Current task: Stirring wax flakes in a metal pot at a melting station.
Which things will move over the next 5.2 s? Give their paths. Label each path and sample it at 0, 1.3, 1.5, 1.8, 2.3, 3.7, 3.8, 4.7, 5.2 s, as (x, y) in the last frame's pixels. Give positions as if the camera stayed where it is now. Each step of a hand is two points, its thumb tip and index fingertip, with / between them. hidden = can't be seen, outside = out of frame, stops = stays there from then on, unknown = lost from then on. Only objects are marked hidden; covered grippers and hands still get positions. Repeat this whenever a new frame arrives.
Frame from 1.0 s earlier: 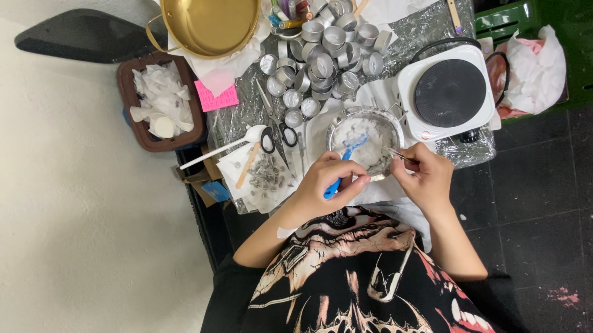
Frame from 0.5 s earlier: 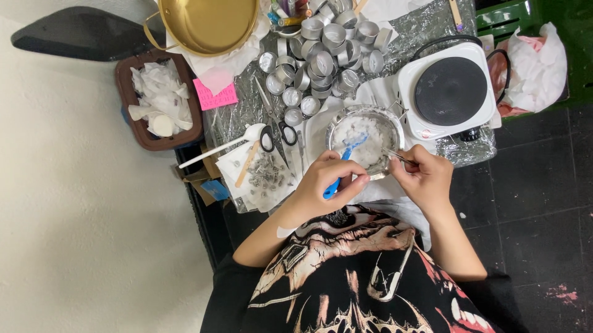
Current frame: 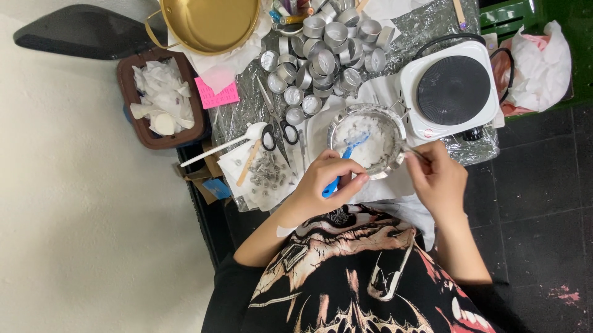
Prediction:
blue spatula: (344, 163) (415, 137) (399, 154) (413, 158) (413, 135) (412, 145) (409, 138) (379, 161) (376, 168)
small silver metal melting pot: (366, 141) (365, 143) (364, 143) (352, 147) stops
left hand: (365, 181)/(362, 182) (342, 178)/(316, 148) (339, 184)/(323, 183) (322, 182)/(304, 182) (324, 183)/(303, 187) (327, 182)/(310, 185) stops
right hand: (404, 157)/(415, 160) (409, 134)/(412, 129) (399, 150)/(404, 147) (404, 150)/(413, 154) (407, 124)/(419, 123) (423, 123)/(421, 137) (420, 116)/(420, 130) (381, 151)/(385, 162) (373, 159)/(377, 167)

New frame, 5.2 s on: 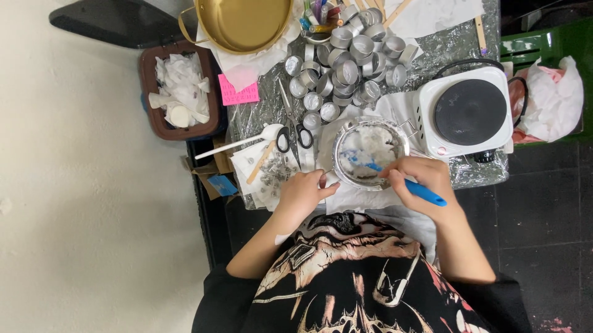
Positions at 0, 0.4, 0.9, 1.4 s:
blue spatula: (394, 177) (412, 156) (430, 157) (403, 150)
right hand: (392, 168)/(395, 177) (399, 149)/(410, 156) (425, 132)/(416, 150) (402, 140)/(404, 142)

